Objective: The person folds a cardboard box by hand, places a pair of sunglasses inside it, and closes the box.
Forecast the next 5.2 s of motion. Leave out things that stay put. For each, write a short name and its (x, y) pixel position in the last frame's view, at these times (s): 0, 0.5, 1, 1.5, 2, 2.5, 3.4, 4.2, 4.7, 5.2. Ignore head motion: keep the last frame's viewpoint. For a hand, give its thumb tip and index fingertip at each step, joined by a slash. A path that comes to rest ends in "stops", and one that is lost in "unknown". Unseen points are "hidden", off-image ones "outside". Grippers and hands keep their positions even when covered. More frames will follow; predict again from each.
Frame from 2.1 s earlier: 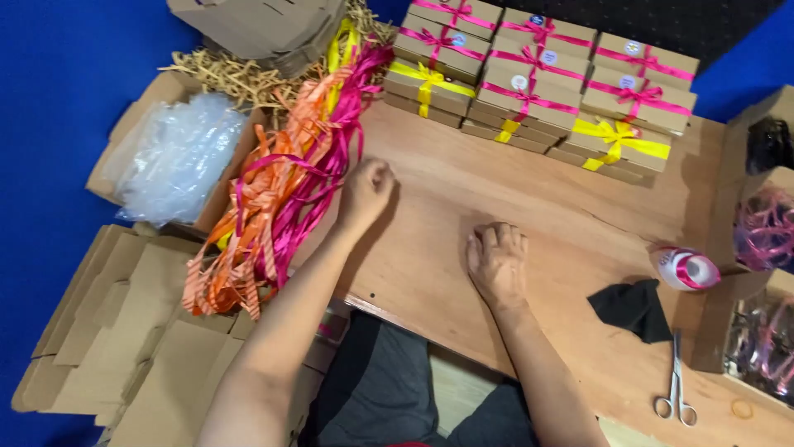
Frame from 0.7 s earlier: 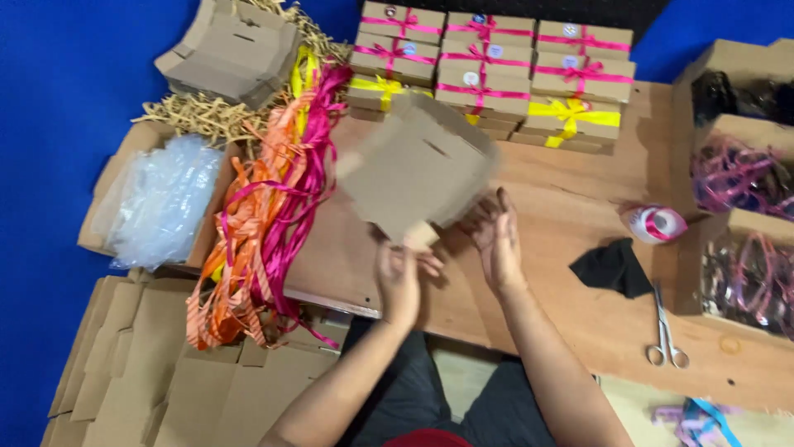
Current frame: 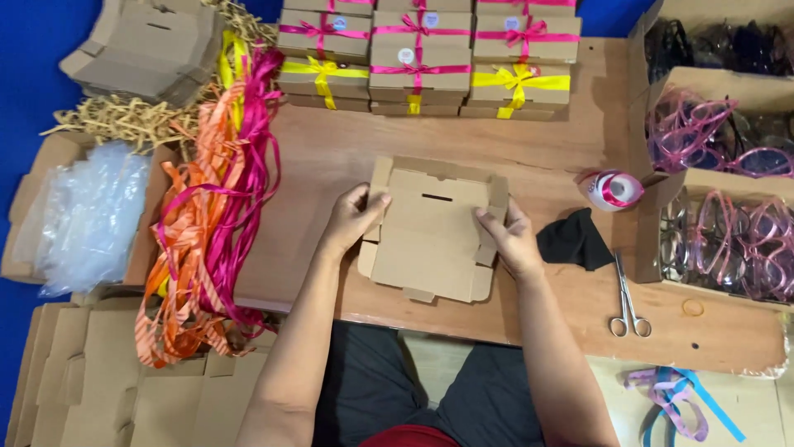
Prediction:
foldable brown cardboard box: (432, 230) (440, 243) (429, 251) (433, 251) (427, 252) (423, 251) stops
gift box with pink ribbon and white sticker: (419, 67) (419, 67) (419, 67) (416, 151) (414, 134) (407, 123) (400, 121) (411, 125) stops
left hand: (388, 201)/(384, 202) (394, 215)/(380, 227) (380, 194)/(380, 191) stops
right hand: (478, 207)/(484, 196) (491, 199)/(493, 204) (502, 200)/(500, 189) (443, 182)/(443, 136) (460, 120)/(460, 118) (440, 129)/(449, 129) (441, 117)/(446, 131) (451, 122)/(460, 133) (440, 137)/(467, 124) (436, 153)/(450, 124)

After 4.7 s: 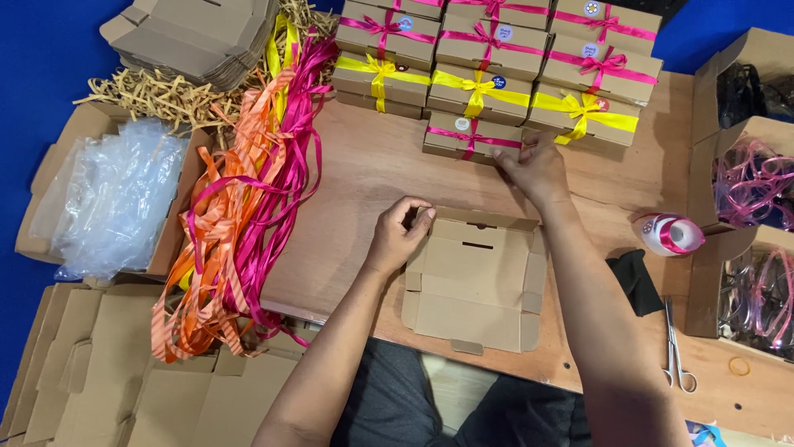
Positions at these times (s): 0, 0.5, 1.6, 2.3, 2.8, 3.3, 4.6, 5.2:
foldable brown cardboard box: (474, 278) (474, 279) (474, 278) (470, 277) (448, 282) (443, 281) (469, 274) (475, 268)
gift box with pink ribbon and white sticker: (473, 139) (470, 139) (472, 134) (483, 30) (379, 1) (371, 11) (370, 27) (370, 27)
right hand: (498, 155)/(525, 144) (491, 172)/(510, 143) (502, 174)/(507, 128) (475, 77)/(519, 49) (353, 19)/outside (343, 40)/outside (523, 244)/(565, 206) (551, 229)/(567, 215)

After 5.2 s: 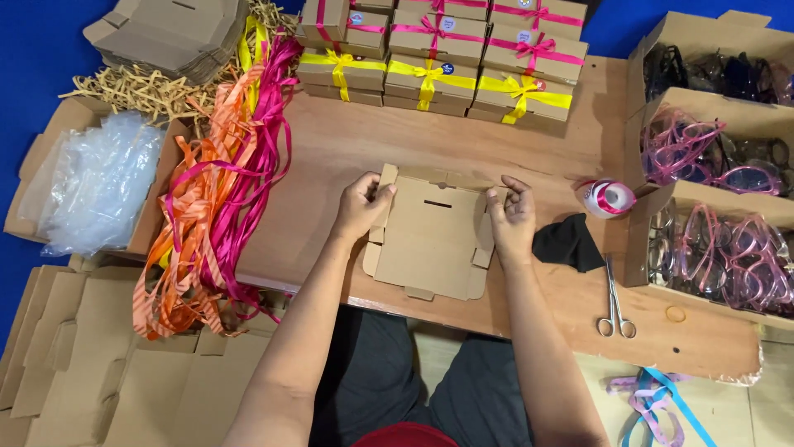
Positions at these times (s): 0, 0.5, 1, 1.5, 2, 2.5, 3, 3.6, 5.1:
foldable brown cardboard box: (431, 233) (430, 223) (431, 228) (435, 217) (434, 221) (430, 218) (428, 220) (428, 222) (425, 229)
left hand: (391, 189)/(387, 185) (385, 184)/(381, 184) (392, 187)/(381, 187) (393, 192)/(379, 184) (396, 198)/(379, 200) (383, 183)/(382, 176) (385, 185)/(388, 178) (387, 185)/(390, 179) (388, 193)/(393, 188)
right hand: (495, 193)/(508, 179) (490, 195)/(509, 183) (473, 196)/(490, 197) (488, 193)/(502, 195) (480, 198)/(495, 192) (489, 198)/(489, 187) (484, 198)/(487, 176) (478, 202)/(490, 178) (477, 204)/(465, 193)

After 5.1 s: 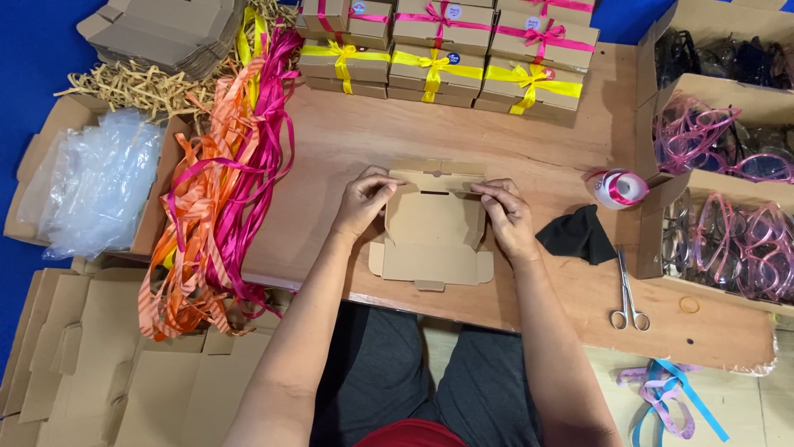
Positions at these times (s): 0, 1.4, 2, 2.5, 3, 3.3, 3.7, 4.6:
foldable brown cardboard box: (433, 225) (428, 233) (435, 230) (440, 236) (443, 239) (444, 239) (443, 238) (430, 157)
left hand: (395, 188)/(400, 183) (393, 186)/(388, 173) (398, 183)/(400, 174) (405, 199)/(402, 186) (419, 207)/(419, 194) (422, 204)/(421, 194) (436, 205)/(424, 200) (416, 197)/(399, 199)
right hand: (486, 198)/(474, 187) (484, 198)/(485, 180) (493, 197)/(483, 187) (474, 201)/(478, 189) (471, 209)/(475, 193) (472, 206)/(476, 195) (468, 204)/(471, 193) (538, 182)/(510, 159)

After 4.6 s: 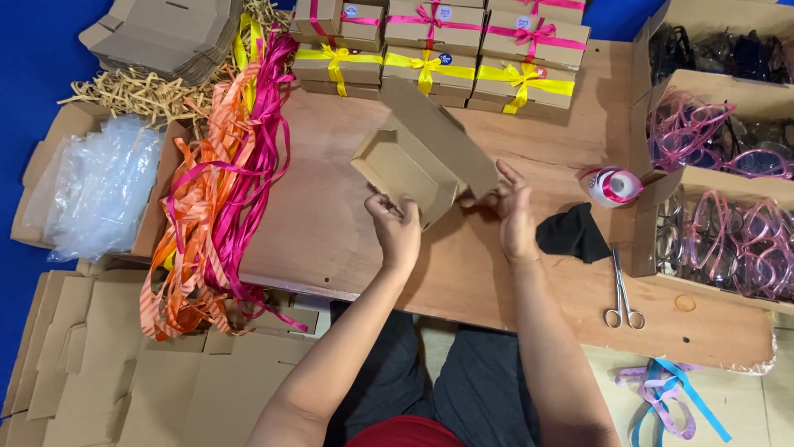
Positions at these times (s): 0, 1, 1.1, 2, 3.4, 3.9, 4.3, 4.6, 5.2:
foldable brown cardboard box: (422, 159) (448, 188) (440, 182) (432, 187) (435, 200) stops
left hand: (409, 199)/(393, 201) (398, 189)/(403, 184) (389, 184)/(395, 179) (380, 178)/(392, 185) (363, 185)/(380, 178) (376, 179)/(383, 194) (375, 182)/(382, 192) (378, 181)/(384, 193) (383, 182)/(390, 178)
right hand: (528, 182)/(502, 160) (507, 181)/(510, 181) (515, 185)/(511, 185) (482, 196)/(469, 188) (484, 190)/(484, 184) (485, 192)/(482, 199) (492, 197)/(477, 207) (488, 194)/(480, 197) (486, 192)/(485, 170)

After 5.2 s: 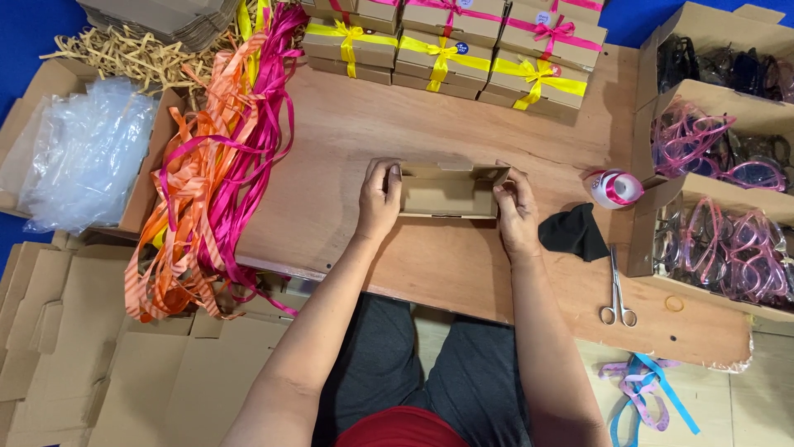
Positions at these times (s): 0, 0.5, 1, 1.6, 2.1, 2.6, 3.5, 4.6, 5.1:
foldable brown cardboard box: (450, 190) (451, 191) (453, 190) (454, 191) (454, 189) (456, 189) (460, 186) (446, 178) (436, 179)
left hand: (395, 167)/(402, 164) (396, 168)/(406, 159) (397, 172)/(408, 163) (401, 166)/(408, 163) (398, 167)/(401, 180) (401, 163)/(410, 157) (405, 174)/(416, 161) (411, 185)/(412, 158) (402, 192)/(402, 165)
right hand: (498, 184)/(500, 162) (501, 189)/(503, 164) (501, 187)/(502, 166) (503, 185)/(503, 163) (506, 181)/(500, 169) (508, 179)/(503, 167) (521, 181)/(512, 165) (483, 194)/(479, 171) (455, 204)/(466, 174)

